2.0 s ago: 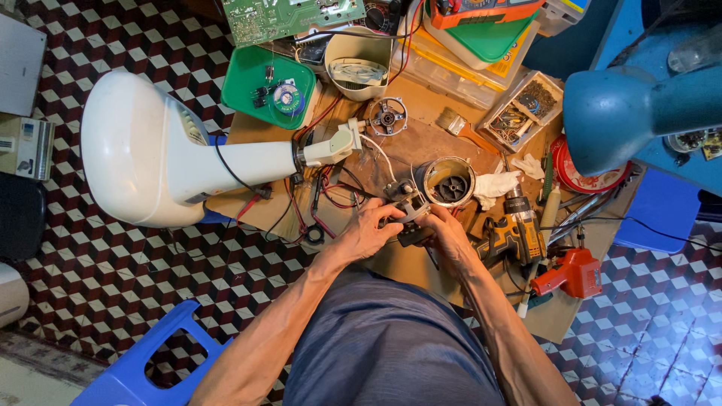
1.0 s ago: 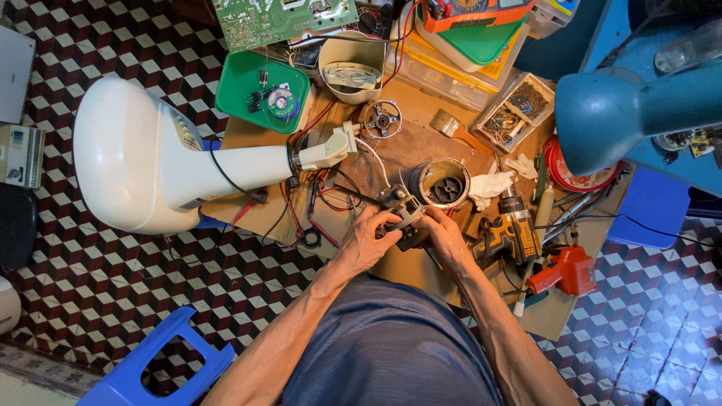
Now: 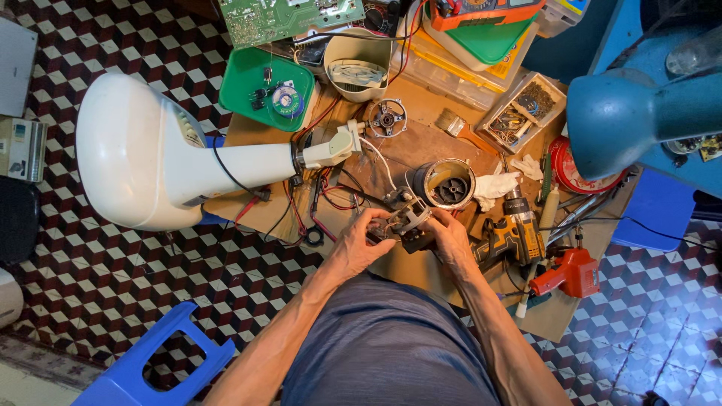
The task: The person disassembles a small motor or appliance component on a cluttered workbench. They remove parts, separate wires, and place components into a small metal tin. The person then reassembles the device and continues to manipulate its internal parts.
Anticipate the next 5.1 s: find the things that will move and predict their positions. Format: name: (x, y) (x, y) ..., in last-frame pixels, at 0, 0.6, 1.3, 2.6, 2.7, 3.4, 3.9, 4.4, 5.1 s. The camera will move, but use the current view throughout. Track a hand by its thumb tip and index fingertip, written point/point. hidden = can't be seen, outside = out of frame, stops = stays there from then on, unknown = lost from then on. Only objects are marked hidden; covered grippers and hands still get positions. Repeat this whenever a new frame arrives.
metal motor end housing with gearbox: (403, 218) (401, 215) (388, 228) (387, 220) (384, 221) (387, 213) (386, 215) stops
dark motor stator with copper windings: (417, 239) (414, 240) (414, 232) (415, 227) stops
left hand: (394, 240)/(387, 213) (383, 207)/(370, 204) (396, 215)/(389, 229) (381, 200)/(389, 213) (373, 190)/(387, 210) (397, 216)/(402, 203) (397, 207)/(394, 219) (399, 209)/(392, 222) (391, 213)/(391, 221)
right hand: (424, 223)/(417, 214) (419, 224)/(415, 213) (397, 245)/(423, 207) (402, 245)/(425, 198) (402, 246)/(422, 200) (402, 239)/(424, 192) (404, 237)/(426, 195) stops

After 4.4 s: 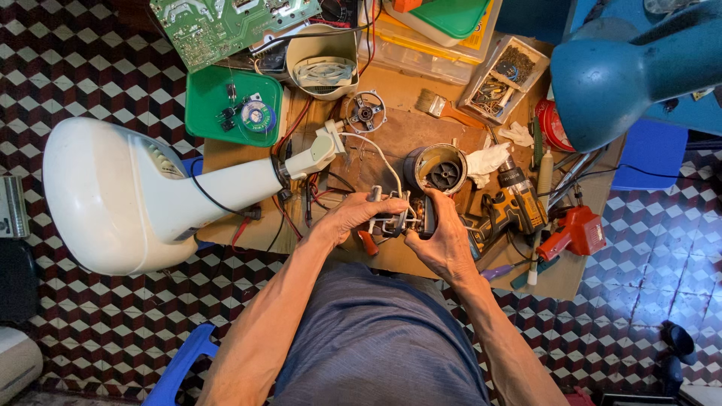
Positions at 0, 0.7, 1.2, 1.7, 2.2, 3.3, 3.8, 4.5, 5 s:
metal motor end housing with gearbox: (388, 213) (387, 218) (386, 217) (370, 213) (364, 203) (369, 198) (373, 196) (366, 182) (368, 176)
dark motor stator with copper windings: (425, 217) (421, 218) (419, 217) (412, 216) (410, 211) (416, 205) (412, 201) (409, 186) (407, 177)
left hand: (400, 206)/(395, 216) (393, 212)/(393, 217) (392, 201)/(392, 208) (373, 190)/(376, 204) (352, 172)/(359, 186) (351, 161)/(376, 190) (352, 162)/(368, 187) (347, 181)/(380, 198) (386, 191)/(395, 191)
right hand: (411, 232)/(428, 188) (410, 237)/(426, 189) (410, 235)/(426, 187) (405, 234)/(416, 187) (398, 232)/(416, 184) (402, 219)/(423, 179) (393, 216)/(421, 174) (385, 204)/(415, 166) (387, 200)/(413, 166)

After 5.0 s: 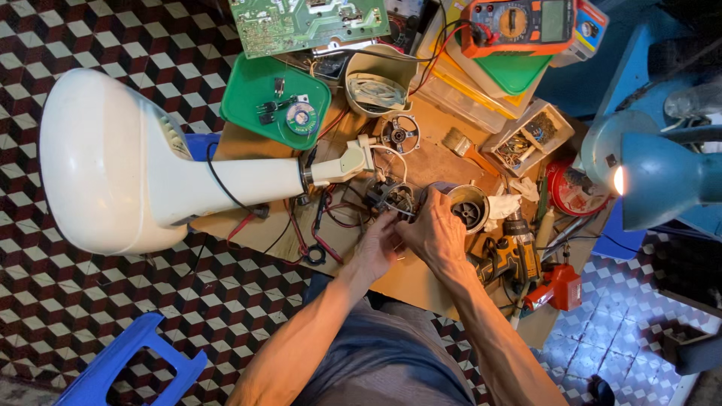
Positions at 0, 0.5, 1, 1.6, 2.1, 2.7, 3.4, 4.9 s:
left hand: (390, 214)/(397, 216) (392, 218)/(391, 218) (366, 218)/(368, 222) (369, 196)/(371, 196) (372, 208)/(364, 204) (368, 210)/(363, 199) (377, 207)/(372, 197) (384, 209)/(377, 203)

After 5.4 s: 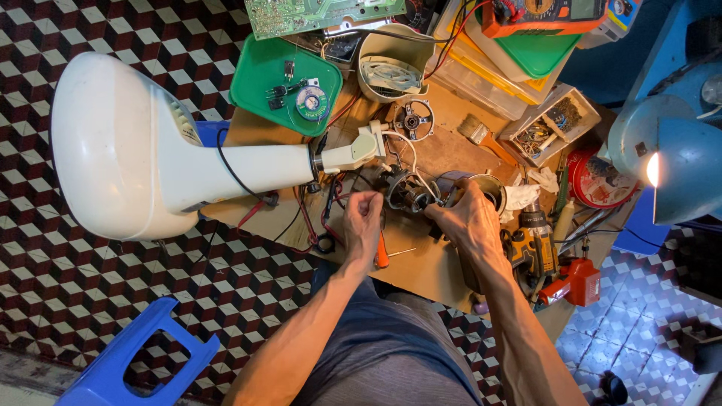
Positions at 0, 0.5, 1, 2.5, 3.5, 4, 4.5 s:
dark motor stator with copper windings: (449, 206) (445, 208) (436, 216) (434, 231) (415, 236) (414, 243) (413, 242)
left hand: (379, 198)/(376, 200) (400, 209)/(413, 210) (402, 200)/(410, 203) (419, 266)/(412, 223) (412, 252)/(409, 226) (409, 229)/(409, 227) (413, 226)/(411, 223)
right hand: (426, 209)/(451, 187) (424, 216)/(453, 191) (419, 227)/(455, 193) (415, 230)/(454, 210) (423, 223)/(421, 229) (426, 229)/(421, 227) (419, 227)/(416, 230)

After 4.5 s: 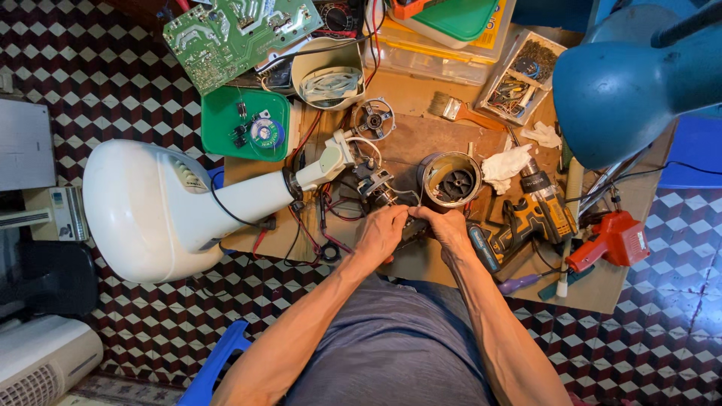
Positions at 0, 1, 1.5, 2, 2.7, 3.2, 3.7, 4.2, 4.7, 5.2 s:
metal motor end housing with gearbox: (376, 188) (376, 188) (376, 188) (376, 188) (377, 205) (373, 209) (371, 198) (369, 177) (379, 177) (373, 170)
dark motor stator with copper windings: (414, 228) (413, 231) (414, 234) (411, 229) (395, 244) (400, 248) (404, 237) (414, 219) (433, 197) (408, 164)
left hand: (404, 212)/(407, 210) (406, 228)/(405, 220) (409, 224)/(409, 228) (405, 226)/(404, 233) (387, 247)/(382, 250) (390, 252)/(384, 258) (391, 243)/(400, 240) (401, 223)/(410, 223) (429, 211)/(442, 205) (389, 171)/(402, 175)
right hand: (415, 211)/(418, 214) (414, 215)/(415, 217) (416, 217)/(422, 212) (421, 213)/(423, 207) (404, 204)/(395, 209) (395, 213)/(391, 214) (398, 192)/(394, 197) (399, 162)/(401, 165) (414, 162)/(406, 159) (481, 140)/(467, 145)

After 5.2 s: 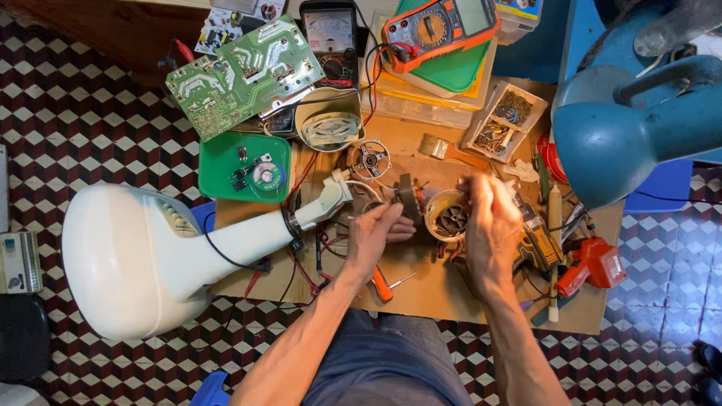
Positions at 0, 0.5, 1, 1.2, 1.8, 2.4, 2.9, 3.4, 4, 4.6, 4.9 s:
metal motor end housing with gearbox: (378, 208) (375, 202) (373, 202) (372, 202) (382, 205) (380, 211) (373, 222) (369, 220) (370, 215) (378, 219) (379, 221)
dark motor stator with copper windings: (410, 201) (402, 197) (400, 194) (399, 194) (405, 192) (402, 184) stops
left hand: (394, 208)/(404, 211) (391, 198)/(394, 204) (388, 198)/(390, 201) (388, 198)/(390, 201) (362, 190)/(393, 209) (365, 188)/(391, 201) (360, 223)/(362, 218) (390, 225)/(381, 219) (385, 221)/(382, 216) (399, 229)/(379, 232) (402, 241)/(366, 210)
right hand: (482, 181)/(466, 184) (402, 224)/(422, 187) (401, 213)/(410, 183) (400, 212)/(412, 181) (385, 202)/(414, 184) (392, 192)/(417, 181) (394, 192)/(418, 182) (396, 193)/(423, 181) (395, 192)/(422, 178) (397, 189)/(426, 173) (398, 191)/(419, 174)

